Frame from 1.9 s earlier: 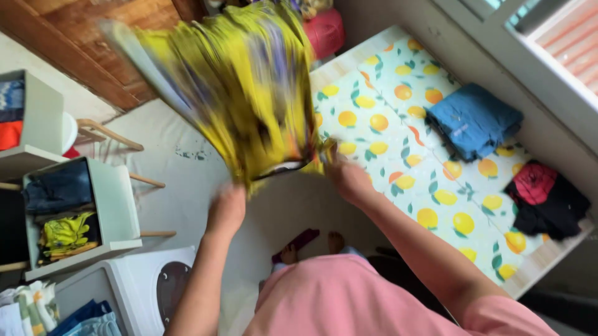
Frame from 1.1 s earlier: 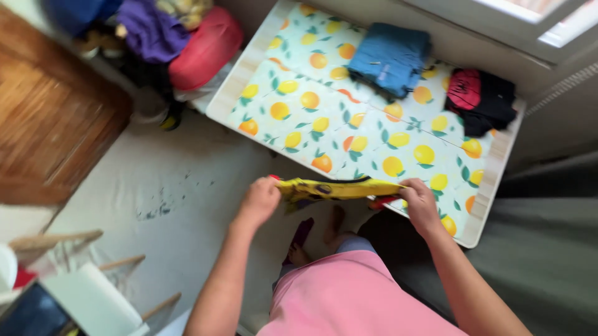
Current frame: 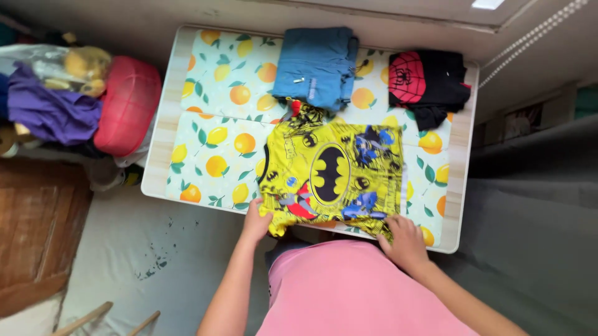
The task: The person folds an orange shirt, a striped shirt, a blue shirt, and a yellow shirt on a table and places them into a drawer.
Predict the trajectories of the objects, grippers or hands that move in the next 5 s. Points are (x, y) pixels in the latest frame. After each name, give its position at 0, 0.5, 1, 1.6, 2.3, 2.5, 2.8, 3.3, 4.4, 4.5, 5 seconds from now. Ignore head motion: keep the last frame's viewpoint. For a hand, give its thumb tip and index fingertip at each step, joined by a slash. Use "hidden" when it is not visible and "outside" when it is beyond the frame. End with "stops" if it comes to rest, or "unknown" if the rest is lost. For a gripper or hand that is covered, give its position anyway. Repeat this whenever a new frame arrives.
yellow Batman shirt: (332, 174) (340, 169) (336, 172) (341, 151) (338, 147) (332, 151) (327, 159) (337, 171) (340, 171) (340, 169) (331, 168)
left hand: (272, 211)/(259, 197) (293, 134)/(298, 114) (273, 214)/(276, 203) (280, 168)/(280, 172) (281, 166)/(279, 157) (293, 173)/(287, 153) (289, 179)/(276, 157) (272, 162)/(273, 153) (279, 180)/(275, 177) (283, 147)/(279, 140) (281, 114)/(280, 114)
right hand: (380, 233)/(387, 217) (384, 151)/(399, 124) (379, 229)/(385, 215) (410, 178)/(408, 182) (374, 175)/(383, 162) (321, 185)/(332, 161) (350, 189)/(369, 167) (298, 167)/(302, 157) (402, 201)/(406, 198) (401, 170)/(406, 165) (396, 144)/(398, 140)

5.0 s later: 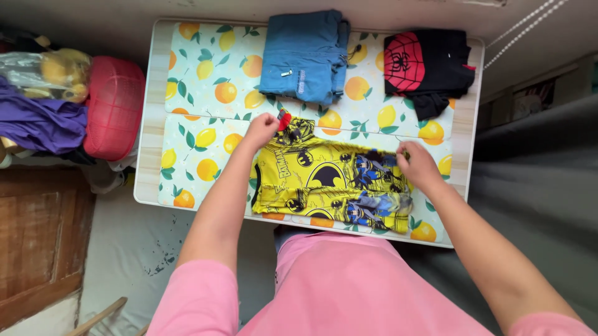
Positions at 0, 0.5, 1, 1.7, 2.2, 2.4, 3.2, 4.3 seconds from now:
yellow Batman shirt: (331, 179) (328, 177) (321, 190) (329, 198) (323, 198) (323, 198) (342, 183) (351, 219)
left hand: (278, 123)/(278, 122) (278, 127)/(275, 125) (263, 201)/(262, 197) (264, 184)/(258, 167) (278, 205)/(275, 182) (278, 206)/(276, 182) (268, 170)/(268, 162) (372, 200)/(373, 189)
right hand: (399, 156)/(400, 151) (399, 160)/(397, 155) (331, 204)/(332, 187) (297, 176)/(299, 170) (352, 195)/(375, 176) (370, 196)/(393, 177) (267, 206)/(261, 194) (394, 234)/(393, 224)

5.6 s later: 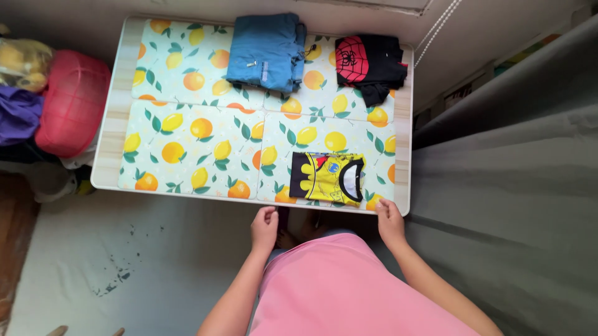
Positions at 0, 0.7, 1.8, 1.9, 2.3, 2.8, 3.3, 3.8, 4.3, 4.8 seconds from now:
yellow Batman shirt: (327, 178) (344, 193) outside outside outside outside outside outside outside outside
left hand: (276, 211)/(274, 208) (316, 189)/(303, 186) outside outside outside outside outside outside outside outside
right hand: (377, 203)/(380, 197) (366, 186)/(375, 182) outside outside outside outside outside outside outside outside

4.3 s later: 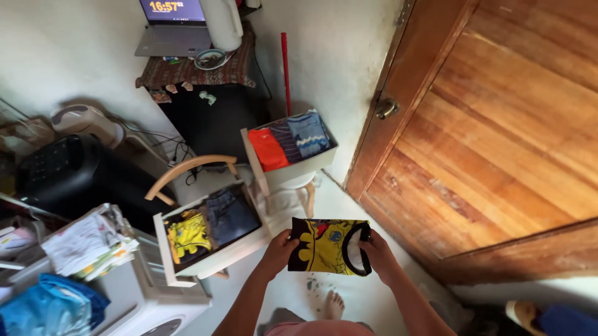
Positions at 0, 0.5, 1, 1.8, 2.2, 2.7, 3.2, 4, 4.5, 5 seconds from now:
yellow Batman shirt: (330, 246) (340, 198) (321, 160) (317, 98) (313, 88) (306, 79) (300, 91) (293, 90) (288, 83) hidden
left hand: (297, 240)/(300, 235) (309, 204)/(311, 201) (299, 173)/(301, 171) (306, 130)/(304, 131) (314, 125)/(310, 125) (316, 116)/(314, 117) (320, 129)/(317, 125) (321, 130)/(311, 127) (299, 176)/(291, 182) (297, 283)/(293, 286)
right hand: (361, 242)/(357, 235) (366, 201)/(364, 199) (352, 168)/(350, 165) (333, 98)/(331, 97) (321, 86)/(318, 86) (306, 82)/(301, 83) (308, 102)/(302, 100) (303, 105)/(293, 96) (282, 143)/(270, 146) (274, 244)/(274, 252)

